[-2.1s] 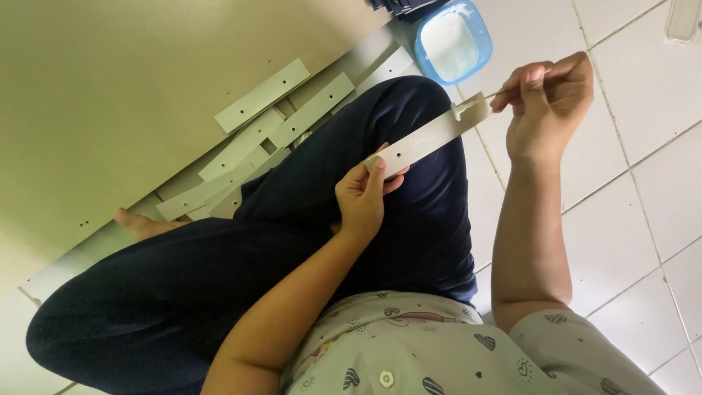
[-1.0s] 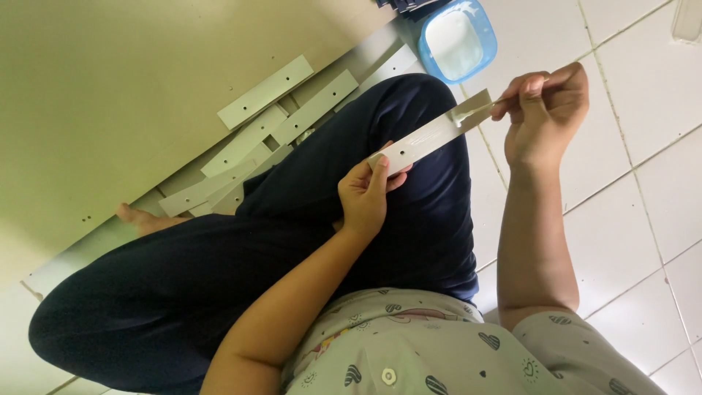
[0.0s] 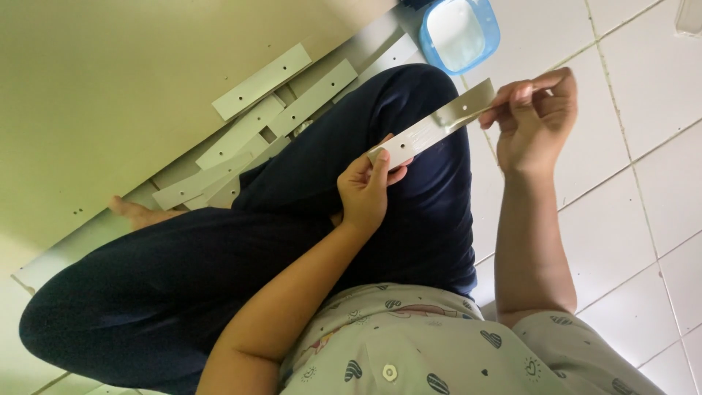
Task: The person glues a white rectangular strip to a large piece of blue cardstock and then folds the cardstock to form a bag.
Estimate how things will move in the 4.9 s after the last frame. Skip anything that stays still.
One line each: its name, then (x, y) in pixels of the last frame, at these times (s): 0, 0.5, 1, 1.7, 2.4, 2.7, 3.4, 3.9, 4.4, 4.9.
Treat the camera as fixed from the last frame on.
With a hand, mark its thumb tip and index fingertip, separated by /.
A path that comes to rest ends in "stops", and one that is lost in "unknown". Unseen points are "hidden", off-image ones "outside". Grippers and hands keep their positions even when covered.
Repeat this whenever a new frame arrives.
thin glue applicator stick: (490, 108) (461, 127) (450, 133) (458, 120) (488, 96) (447, 113) (475, 108) (467, 120) (459, 111) (488, 91)
right hand: (522, 81)/(529, 90) (493, 96)/(498, 103) (470, 109)/(484, 119) (487, 95)/(498, 105) (522, 67)/(532, 84) (468, 84)/(481, 98) (504, 82)/(515, 97) (496, 99)/(511, 108) (483, 84)/(499, 100) (509, 66)/(522, 78)

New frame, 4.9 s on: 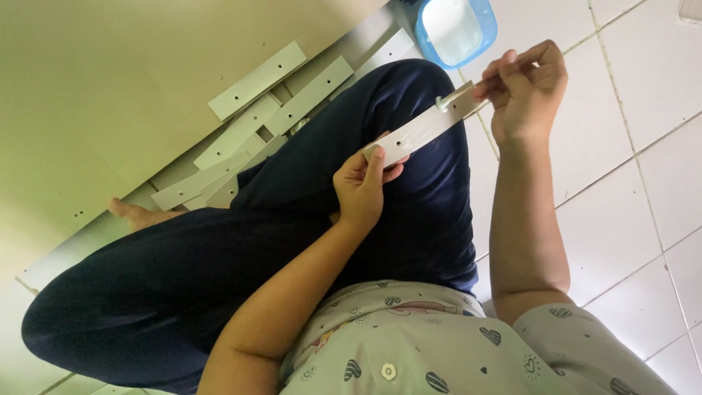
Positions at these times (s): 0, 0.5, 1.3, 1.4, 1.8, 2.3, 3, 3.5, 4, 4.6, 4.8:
thin glue applicator stick: (484, 83) (510, 81) (478, 103) (448, 120) (507, 95) (504, 103) (495, 102) (502, 96) (475, 96) (488, 96) (497, 92)
right hand: (505, 58)/(518, 70) (543, 49)/(551, 69) (502, 84)/(513, 94) (468, 92)/(484, 106) (536, 72)/(546, 92) (532, 82)/(543, 95) (526, 79)/(537, 95) (529, 74)/(538, 92) (501, 72)/(519, 86) (517, 73)/(528, 91) (525, 69)/(536, 87)

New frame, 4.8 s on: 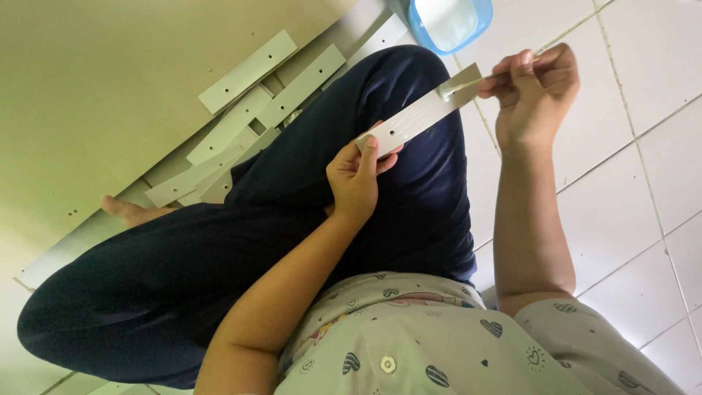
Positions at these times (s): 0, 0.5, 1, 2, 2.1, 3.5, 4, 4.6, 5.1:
white strip with two holes: (422, 113) (422, 112) (422, 114) (420, 115) (421, 113) (421, 79) outside outside (18, 165)
thin glue applicator stick: (491, 77) (491, 82) (481, 95) (447, 112) (474, 99) (565, 54) (491, 4) (437, 36) (337, 95)
left hand: (374, 141)/(384, 132) (373, 140)/(383, 133) (373, 138)/(379, 130) (372, 138)/(379, 132) (371, 137)/(378, 131) (371, 108)/(385, 105) outside (302, 15)/(315, 25) outside
right hand: (520, 52)/(531, 70) (521, 58)/(530, 78) (518, 71)/(522, 84) (487, 81)/(488, 93) (510, 72)/(508, 85) (607, 47)/(599, 62) (505, 12)/(507, 19) outside (141, 79)/(157, 74)

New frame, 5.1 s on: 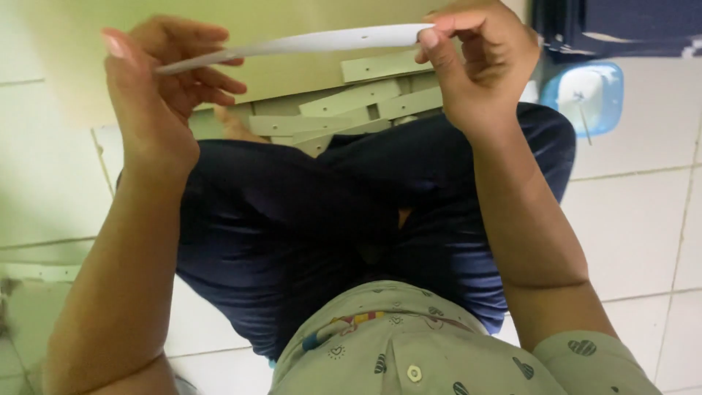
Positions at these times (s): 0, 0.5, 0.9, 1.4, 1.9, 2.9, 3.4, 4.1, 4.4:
white strip with two holes: (302, 43) (119, 69) (131, 99) (148, 104) (148, 99) (171, 109) stops
left hand: (106, 42)/(219, 38) (34, 81)/(36, 84) (71, 116)/(76, 114) (92, 116)/(97, 112) (75, 134)/(100, 113) (123, 141)/(106, 143) (125, 129)/(106, 136) (125, 130)/(101, 137) (126, 133)/(102, 140)
right hand: (426, 30)/(433, 33) (203, 51)/(196, 37) (193, 98)/(187, 74) (207, 105)/(199, 86) (204, 102)/(197, 77) (217, 110)/(210, 89) stops

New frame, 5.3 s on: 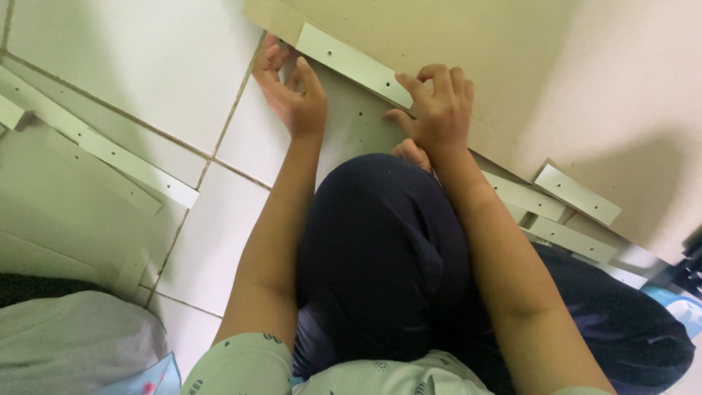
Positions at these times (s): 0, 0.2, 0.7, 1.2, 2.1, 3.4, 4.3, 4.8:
white strip with two holes: (359, 68) (359, 68) (358, 66) (357, 67) (356, 65) (356, 65) (356, 66) (342, 59)
left hand: (299, 63)/(276, 48) (308, 58)/(275, 46) (311, 42)/(267, 29) (317, 39)/(303, 34) (317, 39)/(300, 34) (322, 43)/(300, 30) (313, 47)/(312, 45) (310, 45)/(316, 62)
right hand: (382, 118)/(401, 78) (382, 112)/(397, 78) (382, 108)/(405, 70) (381, 107)/(408, 69) (384, 105)/(402, 82) (374, 107)/(401, 83) (370, 105)/(390, 71) (359, 79)/(337, 54)

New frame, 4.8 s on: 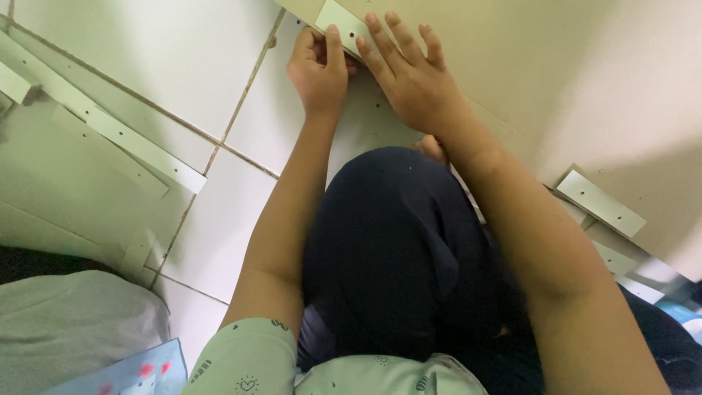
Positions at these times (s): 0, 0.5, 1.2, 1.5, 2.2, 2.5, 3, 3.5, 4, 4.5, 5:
white strip with two holes: (365, 45) (361, 45) (383, 62) (379, 62) (381, 67) (387, 73) (379, 66) (392, 67) stops
large beige cardstock sheet: (546, 69) (546, 69) (546, 69) (546, 69) (546, 69) (546, 69) (546, 69) (546, 69) (546, 69) (546, 69) (604, 72)
left hand: (331, 27)/(336, 47) (332, 31)/(336, 55) (335, 35)/(337, 60) (329, 39)/(333, 59) (335, 43)/(338, 63) (335, 44)/(336, 62) (336, 43)/(334, 59) (350, 64)/(355, 81) outside (629, 297)/(629, 289) (640, 251)/(691, 230)
right hand: (381, 67)/(359, 38) (386, 82)/(366, 53) (439, 126)/(429, 117) (407, 88)/(384, 79) (424, 125)/(409, 92) (436, 126)/(425, 100) (408, 97)/(383, 72) (514, 206)/(521, 179) outside (602, 234)/(612, 228) outside

